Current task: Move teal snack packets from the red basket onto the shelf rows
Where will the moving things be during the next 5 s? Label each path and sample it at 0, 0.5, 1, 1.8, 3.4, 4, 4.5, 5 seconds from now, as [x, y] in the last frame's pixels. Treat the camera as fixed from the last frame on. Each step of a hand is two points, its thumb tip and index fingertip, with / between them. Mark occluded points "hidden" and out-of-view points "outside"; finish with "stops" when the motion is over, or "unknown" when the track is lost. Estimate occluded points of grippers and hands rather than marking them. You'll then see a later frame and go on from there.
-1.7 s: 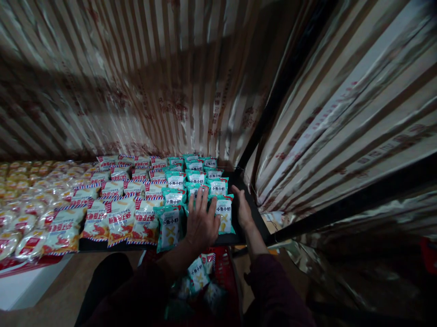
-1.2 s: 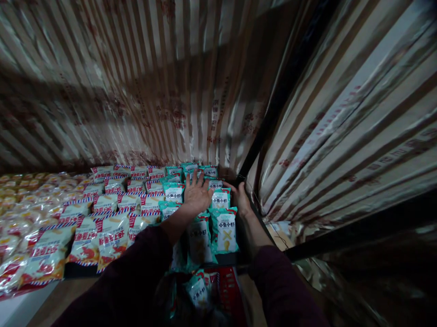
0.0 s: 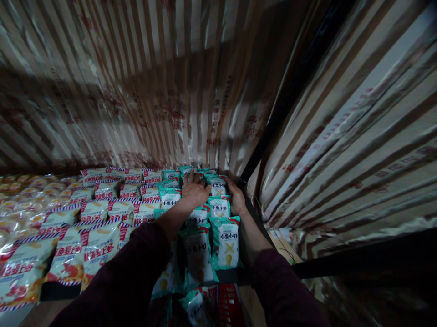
teal snack packet: hidden hidden hidden hidden [171, 316] [178, 322] outside outside
left hand: [211, 186]/[205, 184] [212, 188]/[206, 181] [213, 189]/[207, 181] [212, 257]/[213, 234] outside/[169, 319] outside/[170, 315] [174, 323]/[174, 309] [172, 313]/[172, 313]

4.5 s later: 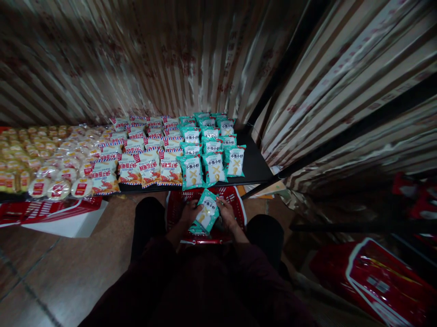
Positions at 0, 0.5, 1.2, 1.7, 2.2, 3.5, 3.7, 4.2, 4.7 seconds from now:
teal snack packet: [208, 211] [205, 210] [210, 211] [208, 205] [203, 212] [205, 208] [209, 208] [216, 211] [227, 212]
left hand: [201, 207]/[200, 203] [199, 204]/[198, 205] [206, 213]/[203, 203] [211, 208]/[210, 207] [203, 215]/[201, 212] [200, 207]/[206, 209] [206, 212]/[206, 211] unknown
right hand: [216, 200]/[215, 200] [207, 214]/[207, 212] [213, 214]/[212, 209] [213, 210]/[209, 207] [209, 215]/[212, 206] [203, 219]/[207, 208] [207, 218]/[208, 209] [219, 219]/[222, 209] [234, 217]/[238, 208]

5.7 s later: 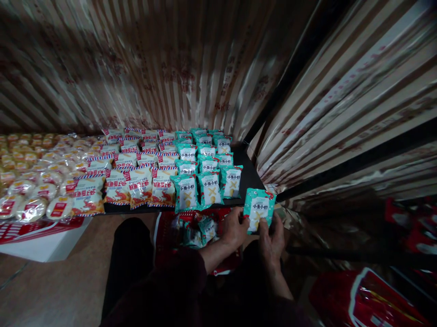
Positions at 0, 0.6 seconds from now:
teal snack packet: [259, 210] [265, 180]
left hand: [247, 220]/[249, 216] [257, 192]/[249, 179]
right hand: [264, 219]/[273, 211] [269, 188]/[277, 184]

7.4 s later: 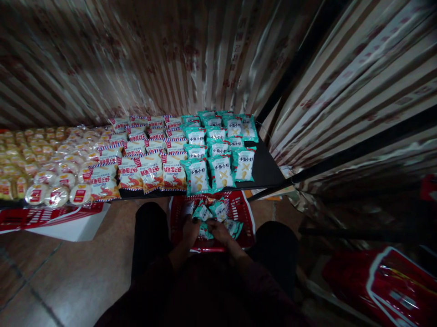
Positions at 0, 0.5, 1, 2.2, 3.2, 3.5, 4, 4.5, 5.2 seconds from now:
teal snack packet: [202, 213] [202, 212] [215, 213] [212, 207] [215, 201] [219, 201] [217, 207] [213, 210] [217, 211]
left hand: [198, 220]/[194, 218] [199, 214]/[199, 215] [206, 211]/[206, 212] [206, 200]/[209, 200] [206, 214]/[208, 203] [211, 218]/[211, 204] [219, 222]/[214, 204] [215, 216]/[213, 203] [214, 216]/[215, 205]
right hand: [210, 225]/[205, 224] [208, 223]/[203, 207] [216, 216]/[216, 206] [220, 211]/[217, 194] [221, 208]/[226, 192] [226, 212]/[228, 195] [230, 221]/[225, 206] [227, 215]/[231, 198] [231, 214]/[232, 200]

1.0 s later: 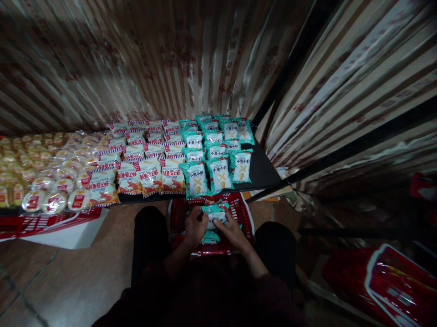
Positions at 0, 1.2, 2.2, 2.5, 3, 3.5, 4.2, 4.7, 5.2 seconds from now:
teal snack packet: [214, 215] [211, 209] [213, 203] [217, 203] [215, 209] [212, 212] [216, 213] [216, 212] [225, 211]
left hand: [205, 213]/[205, 215] [205, 202]/[208, 203] [205, 216]/[207, 205] [210, 220]/[210, 206] [218, 223]/[213, 206] [214, 218]/[212, 205] [213, 218]/[214, 207] [216, 217]/[216, 207] [222, 218]/[216, 199]
right hand: [215, 218]/[215, 209] [219, 213]/[215, 196] [220, 210]/[224, 194] [225, 213]/[226, 197] [229, 222]/[223, 208] [226, 216]/[229, 199] [230, 216]/[230, 202] [232, 217]/[232, 205] [242, 222]/[236, 210]

